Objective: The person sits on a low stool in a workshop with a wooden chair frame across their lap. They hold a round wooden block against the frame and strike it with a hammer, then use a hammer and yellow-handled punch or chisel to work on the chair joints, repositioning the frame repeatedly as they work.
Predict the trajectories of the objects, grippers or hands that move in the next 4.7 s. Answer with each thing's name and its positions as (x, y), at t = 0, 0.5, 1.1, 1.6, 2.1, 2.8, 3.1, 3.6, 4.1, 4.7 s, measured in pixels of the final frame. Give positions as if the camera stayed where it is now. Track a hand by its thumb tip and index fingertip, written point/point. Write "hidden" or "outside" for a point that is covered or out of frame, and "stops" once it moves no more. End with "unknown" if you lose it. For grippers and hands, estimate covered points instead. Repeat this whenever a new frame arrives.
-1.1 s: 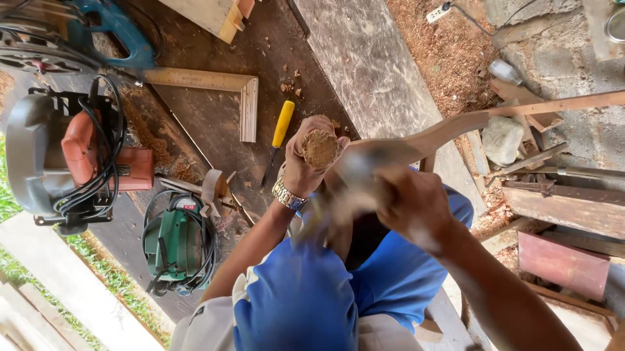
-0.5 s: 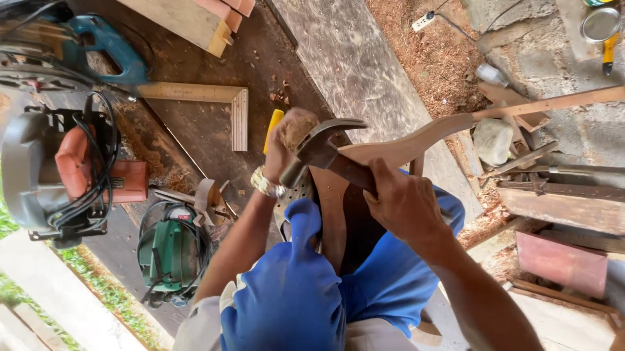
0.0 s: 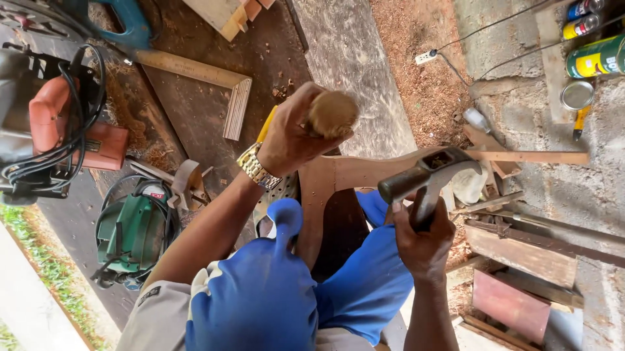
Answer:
claw hammer: (430, 187) (440, 194) (440, 193) (430, 188) (377, 158) (354, 159) (366, 172) (356, 178) (350, 168) (389, 186)
chisel with round wooden handle: (330, 116) (336, 134) (336, 135) (342, 139) (335, 128) (327, 130) (321, 142) (320, 142) (322, 141) (319, 111)
left hand: (349, 135)/(333, 96) (346, 154)/(346, 137) (343, 157)/(346, 140) (347, 160)/(353, 135) (352, 153)/(358, 129) (341, 156)/(349, 126) (336, 166)/(341, 143) (332, 166)/(337, 143) (336, 166)/(341, 140) (339, 128)/(334, 116)
right hand: (398, 204)/(408, 199) (404, 210)/(414, 210) (404, 207)/(413, 208) (397, 203)/(408, 197) (380, 186)/(396, 176) (369, 194)/(384, 179) (371, 202)/(390, 185) (365, 204)/(382, 187) (364, 205)/(376, 184) (381, 206)/(393, 201)

